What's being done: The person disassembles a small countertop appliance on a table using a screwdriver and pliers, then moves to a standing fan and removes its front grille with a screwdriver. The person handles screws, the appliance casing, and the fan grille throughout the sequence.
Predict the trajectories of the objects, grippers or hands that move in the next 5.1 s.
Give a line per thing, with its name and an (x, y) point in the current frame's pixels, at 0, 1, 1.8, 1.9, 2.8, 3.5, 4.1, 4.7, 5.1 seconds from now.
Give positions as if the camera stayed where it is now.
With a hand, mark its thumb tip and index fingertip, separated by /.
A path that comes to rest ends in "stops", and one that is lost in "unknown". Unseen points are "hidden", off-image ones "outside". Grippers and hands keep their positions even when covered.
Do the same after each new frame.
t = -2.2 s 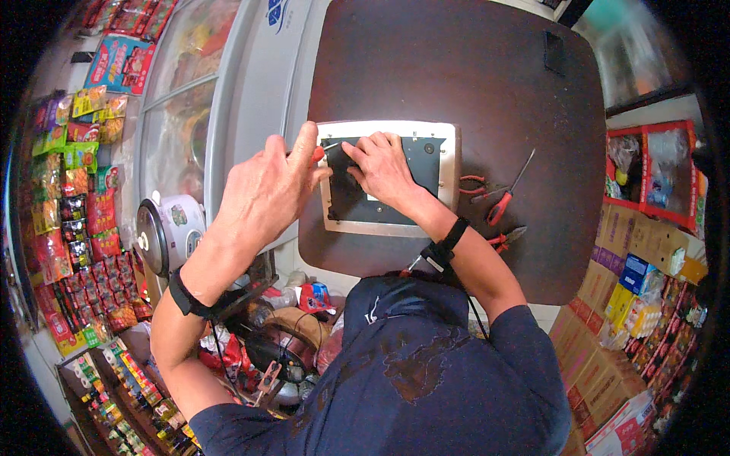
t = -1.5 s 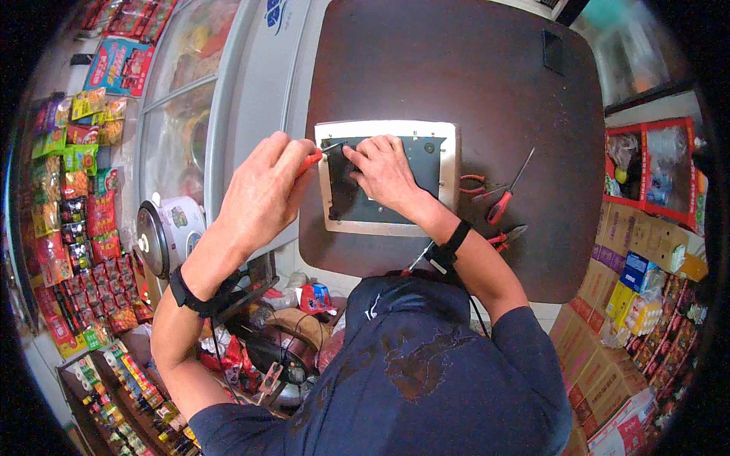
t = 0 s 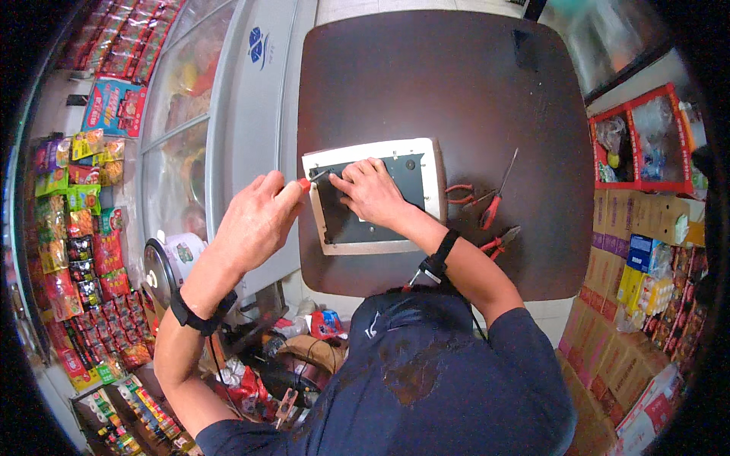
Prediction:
orange-handled screwdriver: (308, 182) hidden hidden hidden (310, 191) (311, 178) (301, 187) (292, 202) (298, 218)
left hand: (300, 206)/(295, 190) (305, 190)/(296, 180) (294, 203)/(298, 192) (295, 201)/(298, 191) (326, 206)/(316, 205) (320, 179)/(331, 181) (309, 184)/(319, 184) (306, 205)/(317, 194) (311, 225)/(321, 212)
right hand: (345, 199)/(333, 177) (352, 197)/(338, 174) (353, 198)/(340, 175) (353, 199)/(340, 175) (418, 203)/(423, 165) (464, 154)/(448, 163) (465, 157)/(444, 158) (456, 175)/(457, 192) (448, 200)/(458, 184)

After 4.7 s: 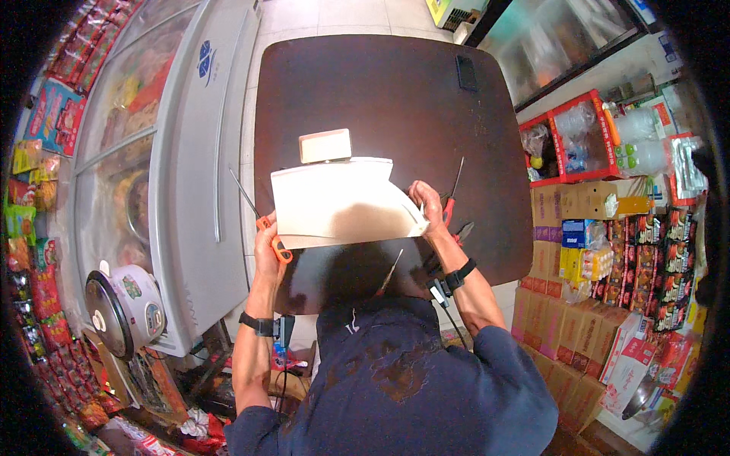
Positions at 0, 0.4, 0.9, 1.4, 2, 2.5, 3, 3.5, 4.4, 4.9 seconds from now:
beige and black banknote counter: (342, 199) (349, 219) (348, 246) (335, 200) (335, 211) (335, 212) (338, 211) (339, 211) (332, 204) (332, 175)
orange-handled screwdriver: (260, 219) (267, 236) (283, 290) (267, 244) (260, 251) (263, 249) (286, 201) (306, 208) (266, 252) (261, 208)
left hand: (276, 221)/(285, 210) (282, 242)/(288, 228) (282, 286)/(297, 282) (264, 238)/(276, 235) (263, 241)/(268, 239) (284, 236)/(277, 229) (301, 216)/(295, 219) (316, 221)/(307, 213) (279, 240)/(280, 239) (262, 177)/(271, 183)
right hand: (418, 182)/(418, 198) (408, 207)/(413, 192) (411, 239)/(413, 222) (392, 218)/(401, 196) (382, 228)/(396, 203) (383, 229)/(396, 203) (383, 229)/(384, 208) (384, 231)/(388, 207) (387, 239)/(396, 228) (366, 246)/(367, 233)

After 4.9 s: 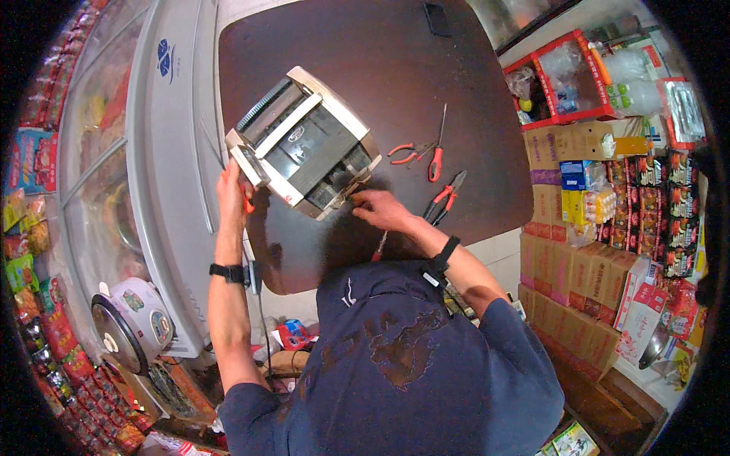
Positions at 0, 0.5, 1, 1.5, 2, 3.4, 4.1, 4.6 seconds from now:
beige and black banknote counter: (305, 144) (303, 144) (296, 158) (309, 144) stops
orange-handled screwdriver: (240, 192) (265, 222) (260, 226) (241, 183) (232, 184) (237, 202) (239, 143) (236, 143)
left hand: (234, 160)/(246, 164) (279, 207)/(271, 200) (272, 208)/(265, 198) (252, 170)/(252, 165) (249, 171)/(243, 164) (256, 187)/(245, 183) (253, 134)/(240, 149) (254, 139)/(240, 151)
right hand: (355, 211)/(354, 197) (363, 187)/(359, 177) (346, 215)/(340, 211) (328, 235)/(311, 216) (337, 142)/(335, 114) (328, 118)/(328, 108) (328, 121)/(330, 115) (328, 123)/(332, 117)

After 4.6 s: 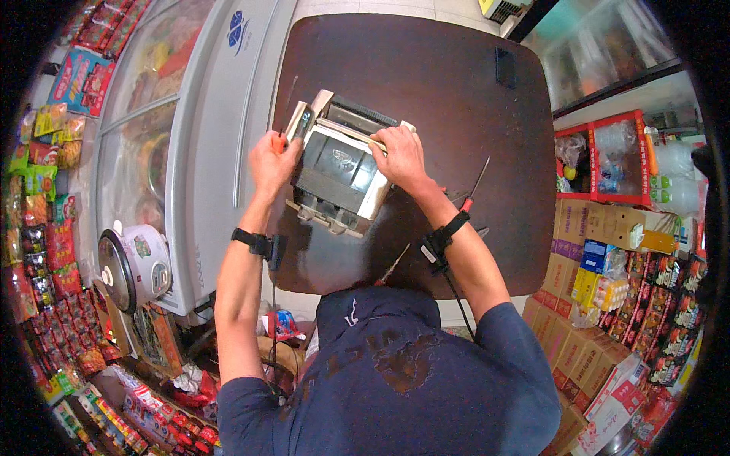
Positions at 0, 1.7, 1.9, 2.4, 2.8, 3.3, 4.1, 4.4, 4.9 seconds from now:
beige and black banknote counter: (344, 163) (343, 170) (338, 168) (355, 174) stops
orange-handled screwdriver: (279, 139) (310, 204) (297, 207) (289, 221) (299, 242) (351, 268) (385, 245) (408, 237) (413, 243)
left hand: (297, 140)/(281, 147) (317, 201)/(320, 196) (308, 204)/(311, 202) (304, 218)/(307, 215) (313, 232)/(317, 231) (359, 275)/(357, 263) (399, 270)/(394, 240) (362, 240)/(363, 225) (316, 209)/(306, 207)
right hand: (370, 146)/(376, 141) (379, 145)/(388, 140) (372, 155)/(377, 139) (397, 188)/(412, 155) (404, 234)/(413, 211) (390, 267)/(385, 264) (374, 230)/(368, 237) (411, 206)/(401, 215) (393, 210)/(409, 193)

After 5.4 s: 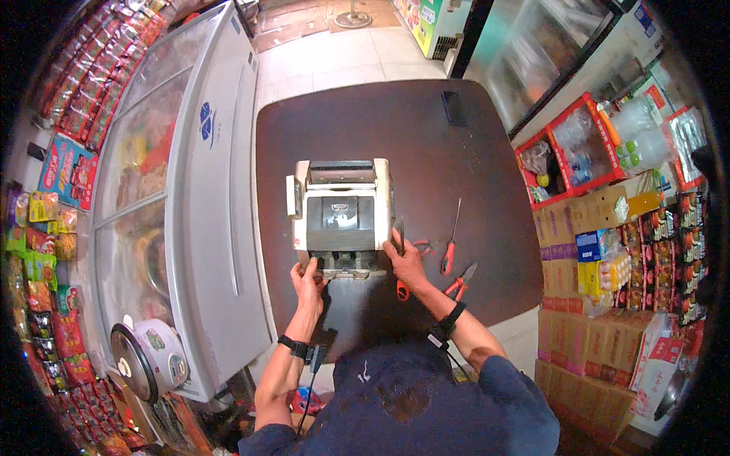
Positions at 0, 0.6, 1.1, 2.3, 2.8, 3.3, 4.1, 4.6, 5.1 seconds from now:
beige and black banknote counter: (342, 217) (358, 161) stops
orange-handled screwdriver: (403, 274) (411, 270) (371, 284) (403, 250) (420, 250) (393, 275) (344, 298) (330, 299) (301, 325)
long red-handled screwdriver: (452, 243) (452, 243) (452, 243) (451, 236) (442, 234) (418, 244) (379, 270) (369, 280) (358, 295)
small red-handled cutting pliers: (423, 247) (423, 247) (423, 247) (423, 247) (427, 251) (396, 272) (340, 306) (323, 302) (296, 310)
red and black long-nose pliers: (460, 284) (460, 284) (460, 284) (455, 242) (450, 242) (429, 246) (387, 270) (373, 275) (357, 308)
left hand: (313, 258)/(302, 260) (383, 267)/(371, 248) (385, 288)/(380, 287) (415, 254)/(400, 245) (421, 267)/(412, 246) (396, 286)/(382, 276) (343, 316)/(340, 309) (341, 312)/(333, 306) (317, 311)/(313, 311)
right hand: (385, 244)/(395, 228) (415, 236)/(400, 246) (388, 280)/(392, 268) (436, 264)/(444, 240) (440, 270)/(446, 248) (416, 271)/(420, 249) (386, 283)/(390, 268) (377, 288)/(386, 262) (352, 302)/(354, 285)

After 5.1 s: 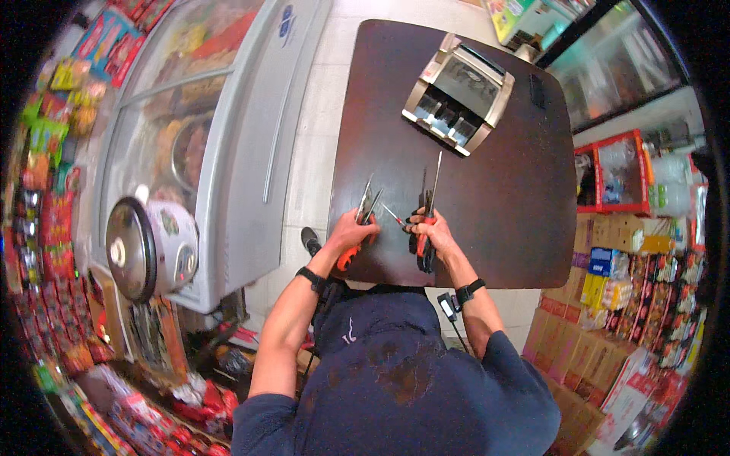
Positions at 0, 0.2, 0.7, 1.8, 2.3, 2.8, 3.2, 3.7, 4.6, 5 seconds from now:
orange-handled screwdriver: (355, 237) (331, 230) (301, 215) (311, 98) (317, 35) outside outside outside outside outside
long red-handled screwdriver: (430, 217) (417, 218) (368, 209) (351, 70) (347, 8) outside outside outside outside outside
small red-handled cutting pliers: (366, 214) (346, 199) (318, 180) (331, 61) outside outside outside outside outside outside
red and black long-nose pliers: (424, 230) (414, 215) (360, 221) (345, 94) (345, 25) outside outside outside outside outside
left hand: (378, 226)/(372, 225) (358, 218)/(352, 215) (329, 211)/(327, 211) (334, 99)/(338, 102) (340, 29)/(340, 36) outside outside outside outside outside
right hand: (414, 226)/(417, 211) (403, 226)/(414, 216) (353, 220)/(360, 213) (340, 96)/(340, 98) (334, 26)/(335, 33) outside outside outside outside outside

